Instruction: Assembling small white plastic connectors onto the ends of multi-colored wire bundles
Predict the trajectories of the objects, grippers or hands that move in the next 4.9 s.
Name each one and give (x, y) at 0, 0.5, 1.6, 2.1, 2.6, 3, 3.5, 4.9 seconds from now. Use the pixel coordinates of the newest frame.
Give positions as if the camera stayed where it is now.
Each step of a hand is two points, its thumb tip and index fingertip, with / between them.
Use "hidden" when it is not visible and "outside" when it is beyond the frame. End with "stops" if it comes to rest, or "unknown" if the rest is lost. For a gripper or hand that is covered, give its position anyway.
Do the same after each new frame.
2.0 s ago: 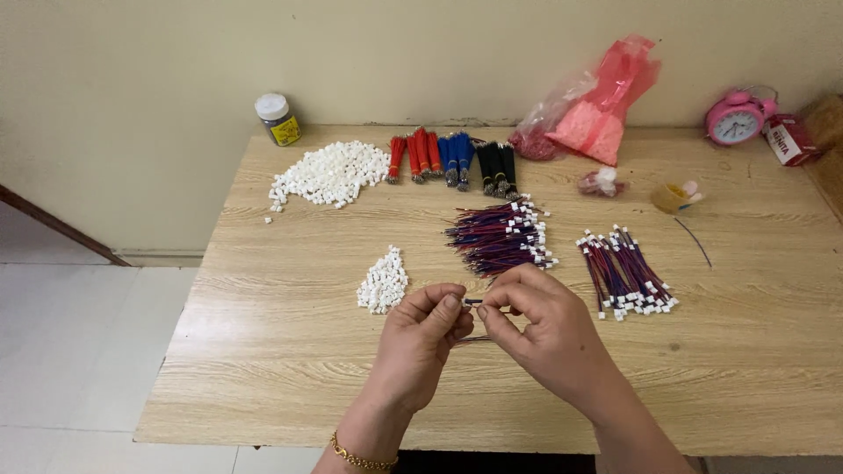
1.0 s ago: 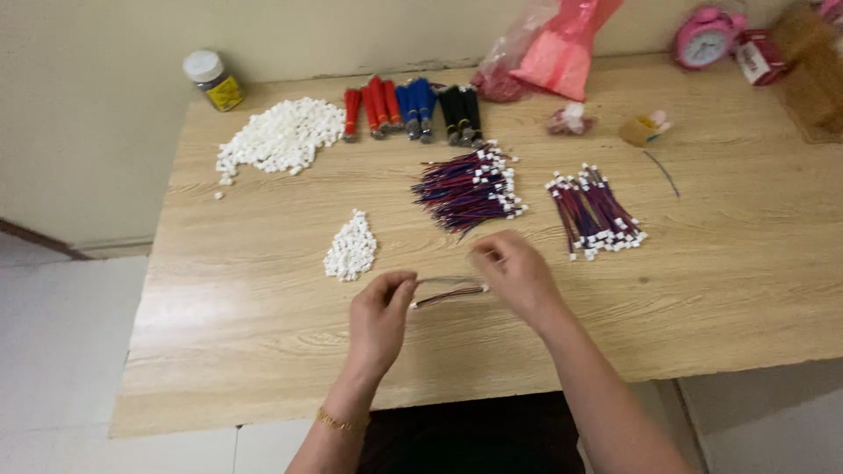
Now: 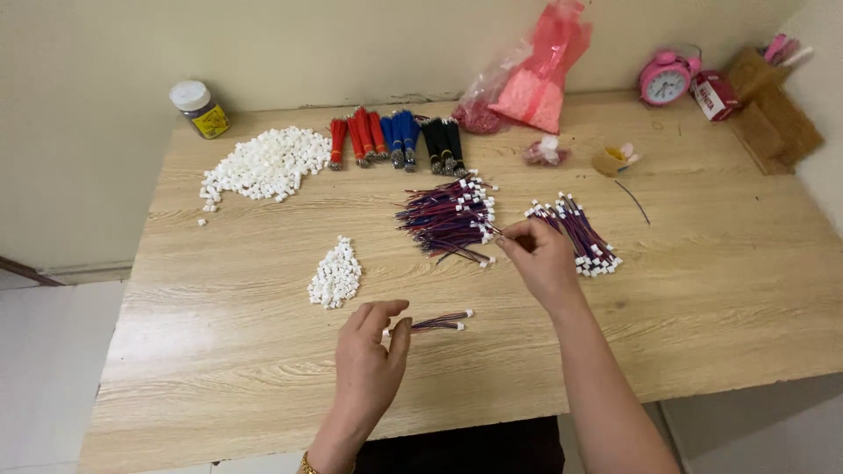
red, blue and black wire bundle: (487, 229) (450, 281) (443, 273) (422, 291) (420, 289) (416, 288) (414, 268) (412, 254)
left hand: (404, 319)/(406, 305) (450, 293)/(442, 260) (400, 293)/(408, 293) (395, 291)/(406, 287) (409, 289)/(411, 285) (406, 292)/(412, 295) (372, 262)/(378, 255) (385, 251)/(389, 243)
right hand: (500, 242)/(503, 238) (456, 289)/(450, 262) (480, 257)/(477, 244) (435, 291)/(430, 292) (430, 292)/(422, 290) (426, 292)/(418, 288) (419, 271)/(415, 270) (417, 255)/(418, 260)

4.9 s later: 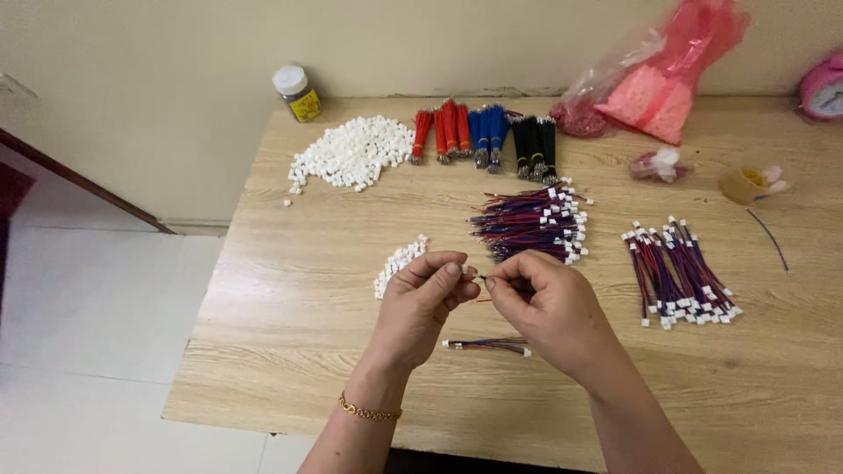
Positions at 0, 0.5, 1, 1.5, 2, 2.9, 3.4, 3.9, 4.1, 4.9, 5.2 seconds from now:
red, blue and black wire bundle: (485, 278) (479, 294) (494, 302) (489, 305) (486, 300) (487, 302) (482, 299) (480, 299) (478, 296) (484, 296) (486, 296)
small white plastic connector: (468, 271) (470, 285) (483, 293) (481, 295) (477, 290) (478, 296) hidden hidden hidden (474, 288) (476, 289)
left hand: (456, 268)/(461, 259) (457, 283)/(466, 274) (469, 292)/(475, 282) (468, 291)/(475, 282) (466, 288)/(472, 282) (469, 294)/(474, 286) (466, 290)/(471, 284) stops
right hand: (491, 282)/(492, 287) (485, 296)/(487, 300) (499, 303)/(501, 307) (495, 298)/(494, 304) (488, 296)/(485, 298) (495, 299)/(494, 304) (486, 300)/(485, 304) (484, 300)/(487, 303) (485, 302)/(482, 297) (493, 298)/(492, 299) (496, 297)/(496, 301)

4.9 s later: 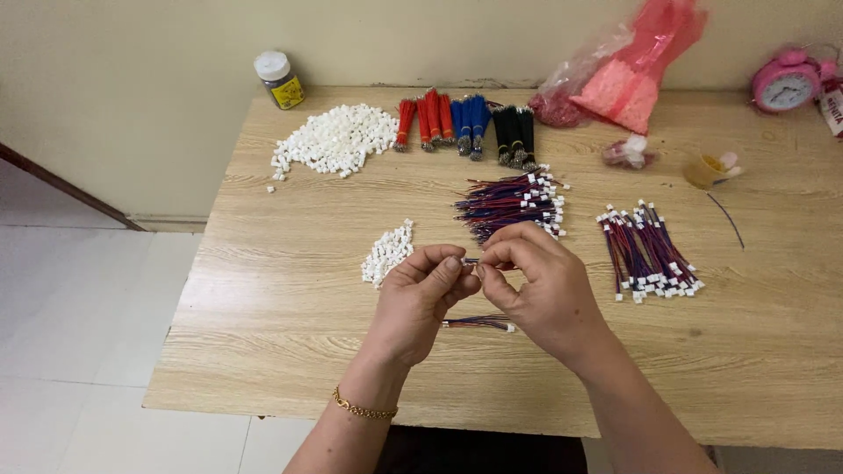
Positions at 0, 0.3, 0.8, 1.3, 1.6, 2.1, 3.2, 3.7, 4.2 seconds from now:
red, blue and black wire bundle: (476, 261) (479, 260) (477, 260) (478, 277) (489, 295) (480, 309) stops
red, blue and black wire bundle: hidden hidden hidden (524, 247) (524, 247) (523, 249) (502, 290) (504, 270) (483, 282)
small white plastic connector: (464, 261) (465, 262) (467, 264) hidden hidden hidden hidden (448, 315) hidden
left hand: (454, 259)/(460, 252) (454, 260)/(462, 252) (457, 264)/(461, 256) (454, 285)/(455, 278) (446, 310)/(450, 305) (449, 312)/(451, 303) (496, 292)/(503, 283) (450, 285)/(458, 285) (458, 290)/(465, 292)
right hand: (483, 265)/(483, 265) (486, 264)/(486, 267) (477, 261)/(481, 267) (491, 281)/(490, 272) (550, 270)/(557, 255) (531, 269)/(539, 259) (510, 288)/(504, 266) (555, 248)/(551, 264) (500, 276)/(499, 263)

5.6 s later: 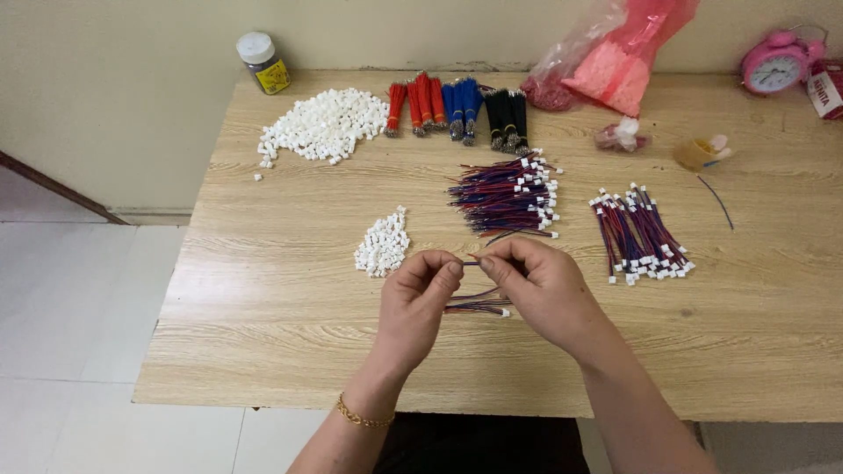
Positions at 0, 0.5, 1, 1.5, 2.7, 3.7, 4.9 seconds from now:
red, blue and black wire bundle: (472, 262) (466, 266) (464, 266) (456, 267) (460, 286) (469, 296) (465, 295)
left hand: (458, 264)/(459, 266) (457, 262)/(462, 262) (451, 261)/(458, 260) (445, 266)/(451, 268) (391, 275)/(389, 272) (445, 290)/(456, 281) (441, 290)/(452, 283)
right hand: (485, 263)/(478, 263) (479, 266)/(472, 266) (477, 269)/(474, 276) (464, 272)/(464, 275) (466, 288)/(465, 294) (476, 295)/(477, 306) (472, 295)/(476, 304)

